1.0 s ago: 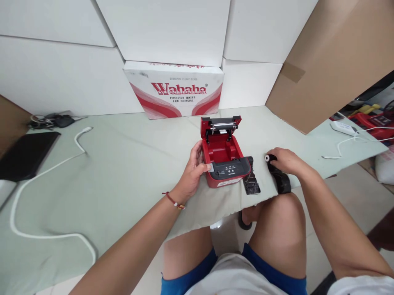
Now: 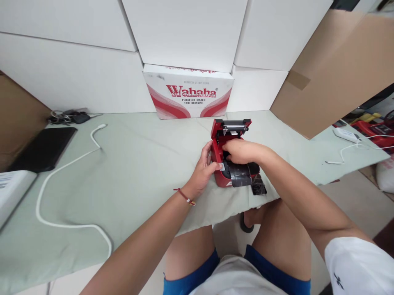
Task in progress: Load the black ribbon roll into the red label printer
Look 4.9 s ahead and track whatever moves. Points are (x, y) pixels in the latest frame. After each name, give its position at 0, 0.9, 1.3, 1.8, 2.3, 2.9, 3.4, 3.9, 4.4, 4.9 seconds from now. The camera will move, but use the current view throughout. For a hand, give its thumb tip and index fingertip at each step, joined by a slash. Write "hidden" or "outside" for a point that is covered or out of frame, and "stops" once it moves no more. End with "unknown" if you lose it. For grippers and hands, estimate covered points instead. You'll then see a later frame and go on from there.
red label printer: (228, 157) (233, 154) (239, 156) (238, 157) (234, 154) stops
black ribbon roll: (234, 164) (237, 154) (243, 163) (243, 166) (242, 154) (228, 156) (277, 165) stops
black ribbon roll: (256, 176) (256, 176) (256, 176) (256, 176) (256, 176) (256, 176) (256, 176) (284, 169) (240, 154) (234, 154)
left hand: (221, 165)/(215, 140) (215, 120)/(216, 116) (222, 161)/(231, 158) (226, 163)/(214, 132) (224, 164)/(209, 137) stops
right hand: (231, 156)/(226, 157) (253, 176)/(241, 170) (253, 181)/(245, 172) (254, 184)/(247, 173) (261, 167)/(251, 160) (232, 155)/(226, 152) (283, 163)/(276, 162) (267, 173)/(258, 168) (238, 153)/(231, 152) (231, 156)/(228, 154)

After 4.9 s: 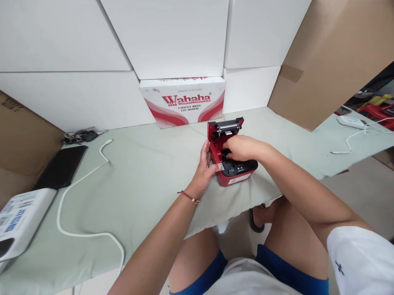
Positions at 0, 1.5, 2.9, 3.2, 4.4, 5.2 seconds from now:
black ribbon roll: (279, 161) (279, 161) (279, 161) (279, 161) hidden (229, 154)
black ribbon roll: (227, 154) (239, 163) (228, 159) (227, 158) (259, 163) (259, 163)
left hand: (221, 165)/(209, 139) (218, 164)/(222, 164) (222, 165)/(212, 141) stops
right hand: (230, 156)/(227, 154) (248, 178)/(238, 170) (227, 150)/(225, 152) (229, 153)/(226, 152) unknown

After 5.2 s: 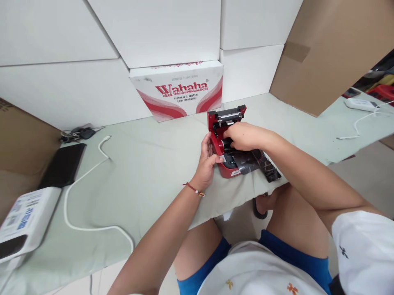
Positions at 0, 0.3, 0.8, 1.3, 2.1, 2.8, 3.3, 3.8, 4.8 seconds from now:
red label printer: (231, 147) (231, 147) (231, 147) (244, 144) (235, 146) (231, 142) stops
black ribbon roll: (230, 145) (228, 146) (236, 144) (249, 143) (249, 155) (229, 148) (275, 137) (281, 145) (281, 145)
black ribbon roll: (269, 169) (269, 169) (269, 169) (269, 169) (269, 169) (269, 169) (269, 169) (281, 143) (246, 147)
left hand: (222, 157)/(211, 133) (222, 158)/(211, 133) (218, 154)/(211, 136) (213, 118)/(217, 118) (223, 155)/(201, 128) (219, 155)/(209, 133) stops
right hand: (234, 145)/(227, 145) (227, 145)/(223, 146) (242, 172)/(236, 162) (255, 170)/(244, 162) (259, 172)/(245, 167) (223, 139)/(222, 142) (269, 137)/(272, 137) (261, 154)/(255, 152) (228, 150)/(221, 153)

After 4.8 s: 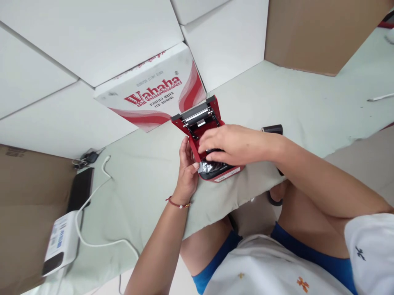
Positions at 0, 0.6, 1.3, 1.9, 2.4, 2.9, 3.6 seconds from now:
red label printer: (208, 143) (208, 143) (214, 145) (215, 147) (215, 147) (209, 146) (209, 146)
black ribbon roll: (212, 157) (215, 147) (218, 148) (220, 162) (219, 160) (211, 150) (212, 149)
left hand: (199, 163)/(188, 137) (198, 161)/(185, 138) (163, 125)/(181, 117) (201, 163)/(204, 150) (202, 164)/(176, 134) (201, 165)/(183, 135) (182, 158)/(172, 172)
right hand: (206, 156)/(200, 159) (217, 184)/(205, 180) (224, 182)/(220, 182) (229, 183)/(218, 182) (227, 183)/(218, 184) (221, 145)/(214, 147) (221, 146)/(219, 146)

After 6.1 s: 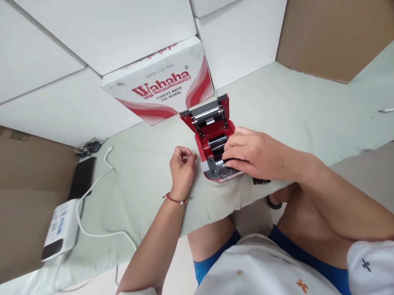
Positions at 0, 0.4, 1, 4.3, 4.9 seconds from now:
red label printer: (215, 143) (217, 143) (220, 148) (223, 144) (223, 144)
black ribbon roll: (218, 143) (218, 145) (225, 163) (276, 170) (276, 170)
black ribbon roll: (261, 180) (261, 180) (261, 180) (256, 150) (217, 140)
left hand: (194, 155)/(190, 156) (164, 107)/(187, 109) (195, 162)/(213, 155) (111, 142)/(121, 134) (196, 139)/(203, 138)
right hand: (227, 162)/(224, 165) (243, 173)/(231, 177) (253, 177)/(241, 180) (251, 146)/(246, 145) (222, 144)/(215, 144)

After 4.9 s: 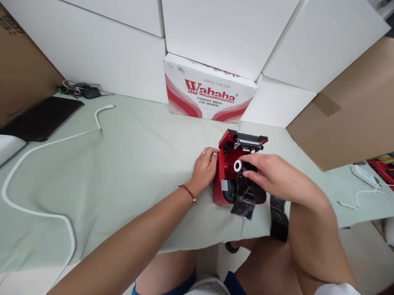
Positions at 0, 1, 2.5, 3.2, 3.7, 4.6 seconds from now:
black ribbon roll: (278, 215) (278, 215) (278, 215) (278, 215) (278, 215) (278, 197)
black ribbon roll: (244, 168) (235, 171) (242, 187) (240, 172) (240, 169) (257, 188)
left hand: (215, 152)/(220, 156) (216, 136)/(223, 130) (225, 182)/(214, 140) (225, 179)/(222, 146) (223, 179)/(224, 149) (223, 178)/(224, 149)
right hand: (247, 173)/(237, 169) (245, 206)/(237, 198) (250, 210)/(239, 201) (253, 185)/(244, 182) (243, 173)/(240, 169) (280, 197)/(275, 191)

